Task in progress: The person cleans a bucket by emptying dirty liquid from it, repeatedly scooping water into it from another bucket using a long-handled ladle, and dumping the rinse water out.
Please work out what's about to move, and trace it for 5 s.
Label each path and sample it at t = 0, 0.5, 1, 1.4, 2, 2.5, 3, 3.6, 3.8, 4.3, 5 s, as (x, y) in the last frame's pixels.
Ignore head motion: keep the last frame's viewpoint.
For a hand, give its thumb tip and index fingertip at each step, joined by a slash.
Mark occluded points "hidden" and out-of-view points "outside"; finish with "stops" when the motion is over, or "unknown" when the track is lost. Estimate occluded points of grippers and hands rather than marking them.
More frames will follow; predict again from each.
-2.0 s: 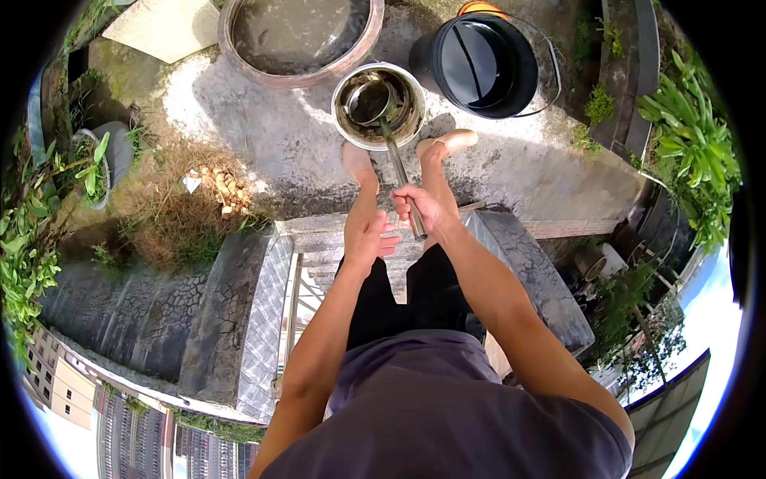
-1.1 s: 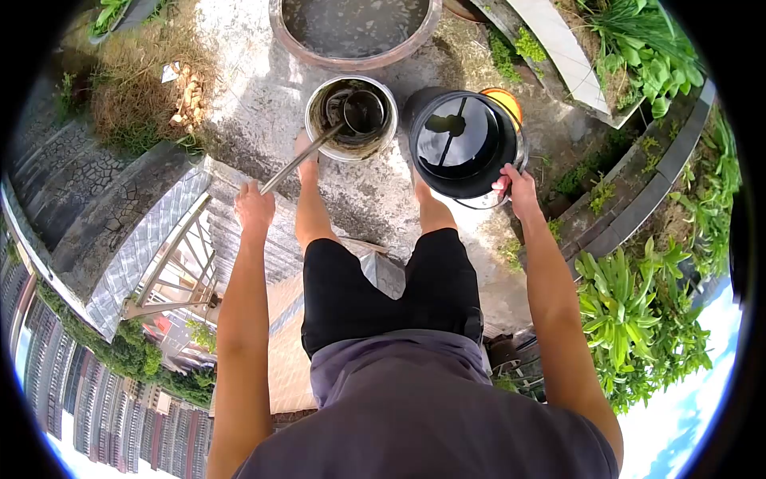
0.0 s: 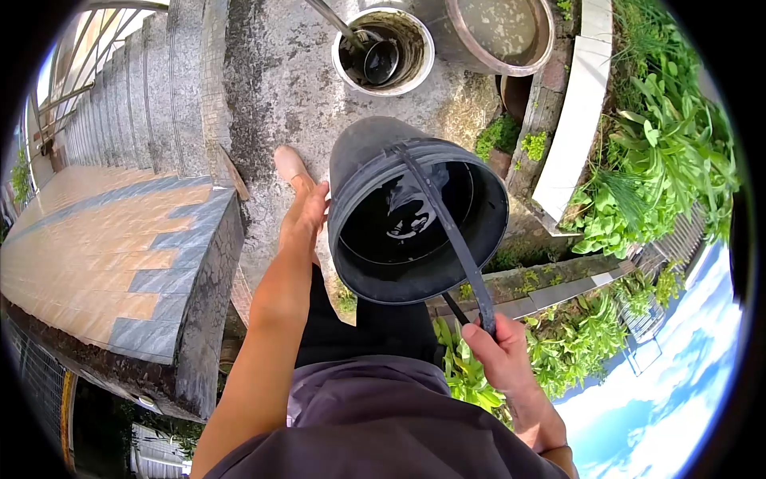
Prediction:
black plastic bucket: (413, 216) (382, 219) (381, 157) (378, 143) (380, 145) (374, 149) (374, 151) (393, 140) (403, 148) (439, 170) (458, 133)
left hand: (325, 182)/(328, 183) (296, 206)/(316, 202) (308, 212)/(327, 213) (312, 213)/(331, 212) (317, 218)/(334, 219) (312, 227)/(328, 229) (312, 232)/(327, 232) (307, 202)/(325, 204) (306, 191)/(324, 193) (318, 171)/(323, 174) (304, 202)/(304, 201)
right hand: (467, 326)/(475, 341) (404, 344)/(429, 346) (403, 239)/(426, 243) (401, 196)/(423, 199) (395, 192)/(417, 191) (388, 195)/(409, 193) (388, 197)/(406, 195) (413, 225)/(430, 221) (450, 246)/(471, 245) (480, 252)/(494, 254) (491, 172)/(497, 176)

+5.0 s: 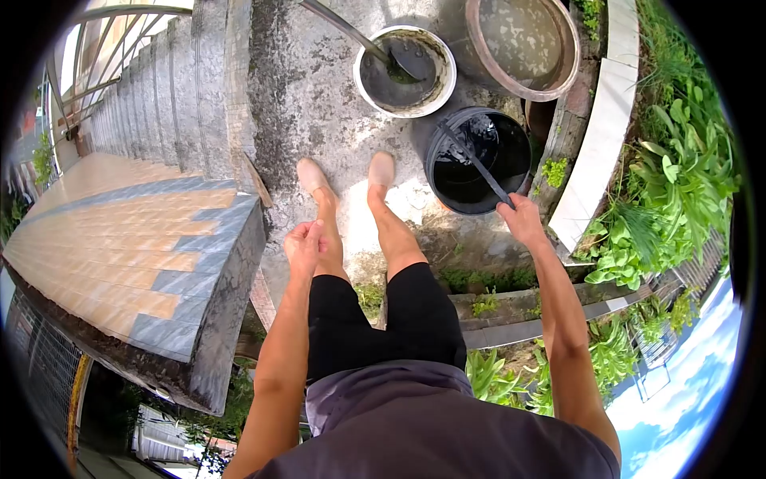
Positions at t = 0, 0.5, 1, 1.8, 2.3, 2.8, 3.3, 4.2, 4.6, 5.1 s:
long-handled metal ladle: (365, 43) (365, 43) (365, 43) (408, 106) (411, 105) (449, 97) (416, 108) (417, 106) (446, 112) (453, 103)
left hand: (320, 225)/(320, 223) (326, 193)/(327, 198) (301, 134)/(300, 138) (208, 141)/(216, 139) (254, 159)/(258, 152) (263, 160)/(267, 149) (258, 156)/(263, 148) (267, 172)/(269, 164) (294, 170)/(294, 161) (290, 175)/(290, 166)
right hand: (502, 207)/(509, 210) (518, 215)/(523, 211) (445, 178)/(441, 166) (396, 142)/(405, 141) (416, 151)/(422, 156) (470, 111)/(467, 119) (430, 111)/(419, 117) (426, 140)/(427, 146) (492, 169)/(490, 166) (521, 172)/(511, 140)

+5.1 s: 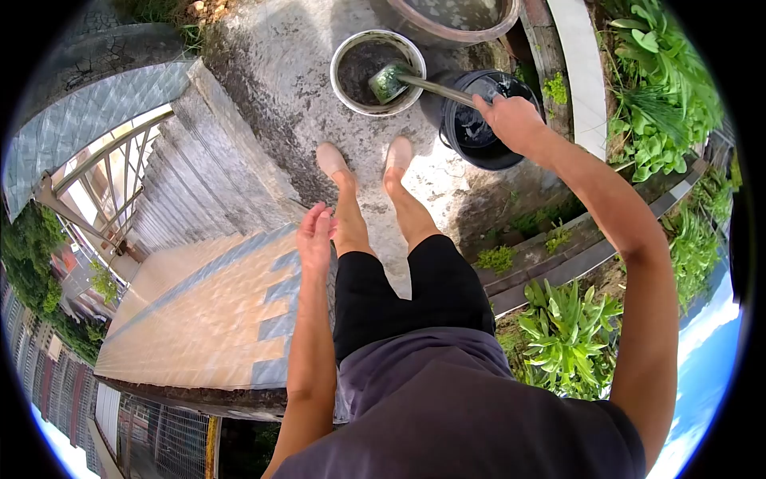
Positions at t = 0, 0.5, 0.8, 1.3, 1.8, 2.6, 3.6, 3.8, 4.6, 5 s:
long-handled metal ladle: (425, 85) (394, 96) (387, 105) (398, 95) (389, 116) (378, 104) (407, 84) (408, 85) (390, 88) (385, 82)
white bucket with blue label: (377, 73) (377, 73) (377, 73) (377, 73) (377, 73) (377, 73) (377, 73) (377, 73) (368, 75) (359, 75)
left hand: (325, 213)/(324, 205) (307, 219)/(307, 211) (308, 216)/(308, 210) (311, 216)/(311, 209) (311, 214)/(309, 206) (294, 185)/(297, 180) (347, 109)/(357, 107) (354, 109)/(367, 108) (332, 105)/(335, 102) (336, 113)/(344, 111)
right hand: (504, 120)/(482, 96) (431, 134)/(431, 122) (399, 130)/(403, 132) (418, 112)/(416, 118) (434, 134)/(403, 137) (409, 149)/(414, 146) (441, 135)/(449, 121) (440, 135)/(448, 125) (428, 142)/(436, 131) (433, 145)/(436, 125)

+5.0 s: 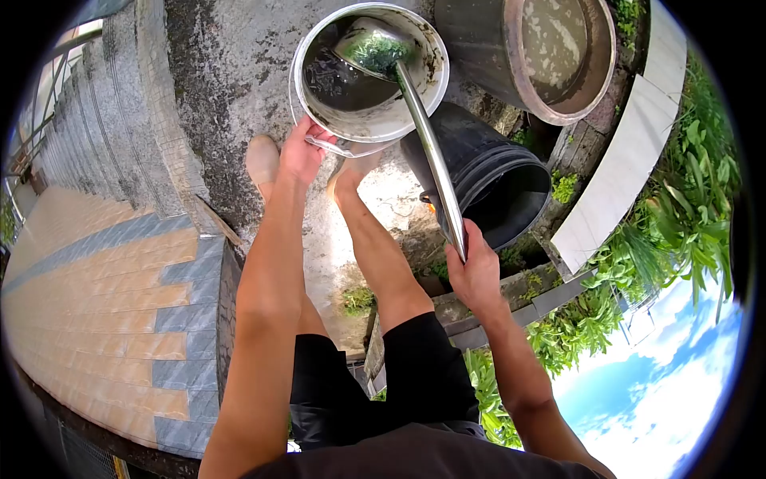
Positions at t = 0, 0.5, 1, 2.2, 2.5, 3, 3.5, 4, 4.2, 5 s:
long-handled metal ladle: (419, 116) (426, 134) (437, 154) (596, 211) (586, 199) (522, 290) (477, 249) (508, 196) stops
white bucket with blue label: (370, 74) (377, 66) (363, 70) (363, 66) (361, 67) (365, 66) (364, 66) (354, 62) (345, 60) (474, 133)
left hand: (309, 117)/(322, 118) (308, 93)/(328, 89) (297, 96)/(315, 95) (292, 89)/(307, 93) (290, 87)/(309, 89) (297, 88)/(314, 92) (292, 83)/(308, 88) (277, 75)/(299, 77) (270, 65)/(291, 67) (329, 111)/(385, 140)
right hand: (451, 249)/(465, 222) (457, 271)/(472, 246) (464, 313)/(464, 291) (547, 323)/(554, 304) (539, 307)/(550, 292) (493, 389)/(487, 375) (463, 296)/(461, 298) (456, 148)/(444, 136) (429, 94)/(411, 90) (532, 189)/(514, 185)

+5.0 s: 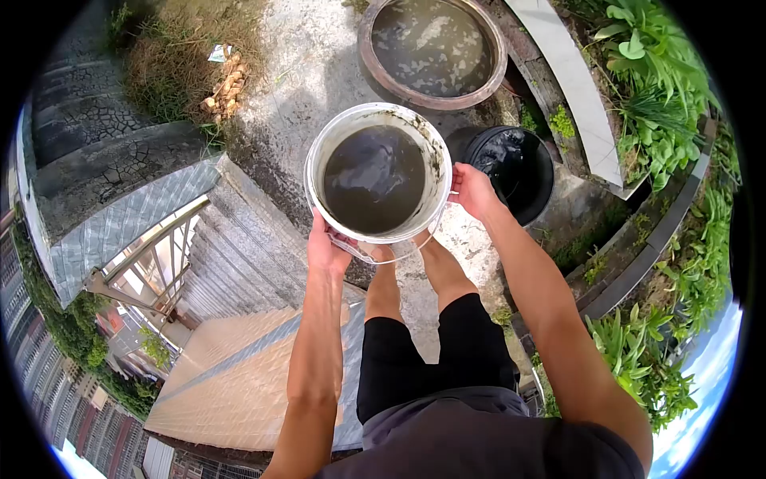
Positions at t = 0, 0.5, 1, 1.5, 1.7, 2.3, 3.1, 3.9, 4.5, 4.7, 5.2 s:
long-handled metal ladle: (474, 173) (474, 173) (474, 173) (525, 211) (526, 209) (537, 215) (547, 223) (545, 214) (535, 212) (545, 222) (571, 242)
white bucket with blue label: (378, 174) (415, 117) (431, 115) (423, 109) (417, 108) (418, 101) (432, 91) (435, 94) (427, 102) (430, 92) (423, 89)
left hand: (316, 206)/(337, 203) (351, 129)/(373, 134) (397, 72)/(400, 76) (399, 48)/(402, 52) (398, 39)/(399, 42) (418, 20)/(417, 25) (450, 13)/(448, 15) (447, 15)/(445, 18) (396, 49)/(394, 56) (381, 70)/(380, 69) (389, 43)/(386, 46)
right hand: (456, 163)/(443, 170) (493, 117)/(476, 120) (559, 244)/(558, 240) (515, 246)/(515, 255) (517, 240)/(516, 253) (516, 277)/(521, 275) (526, 307)/(535, 299) (526, 290)/(531, 285) (527, 265)/(522, 268) (529, 282)/(525, 289) (541, 331)/(541, 331)

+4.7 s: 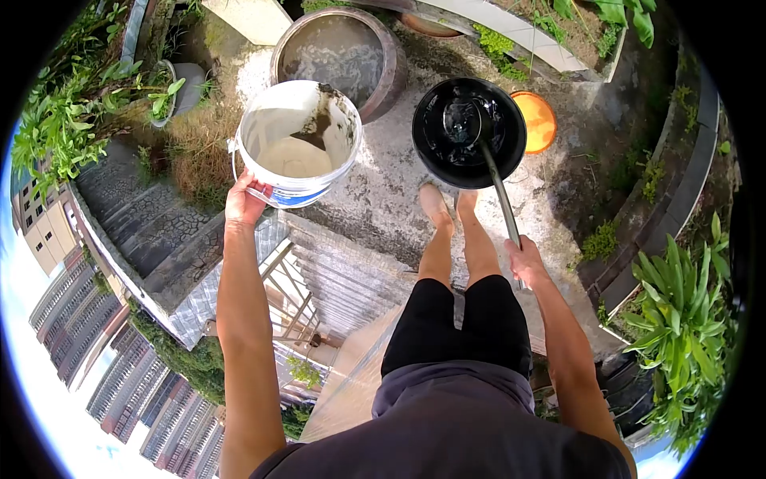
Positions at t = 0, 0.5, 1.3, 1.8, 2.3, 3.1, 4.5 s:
long-handled metal ladle: (492, 170) (500, 189) (384, 111) (360, 109) (356, 82) (414, 74) (514, 173)
white bucket with blue label: (298, 144) (296, 144) (291, 147) (288, 151) (289, 147) (300, 129) (288, 119)
left hand: (249, 169)/(253, 165) (249, 143)/(251, 145) (245, 129)/(248, 131) (242, 146)/(244, 150) (241, 132)/(244, 135) (260, 87)/(261, 90) (264, 63)/(261, 65)
right hand: (507, 242)/(510, 249) (520, 298)/(525, 297) (455, 207)/(465, 207) (460, 205)/(474, 198) (444, 180)/(464, 171) (478, 176)/(495, 174) (553, 289)/(564, 272)

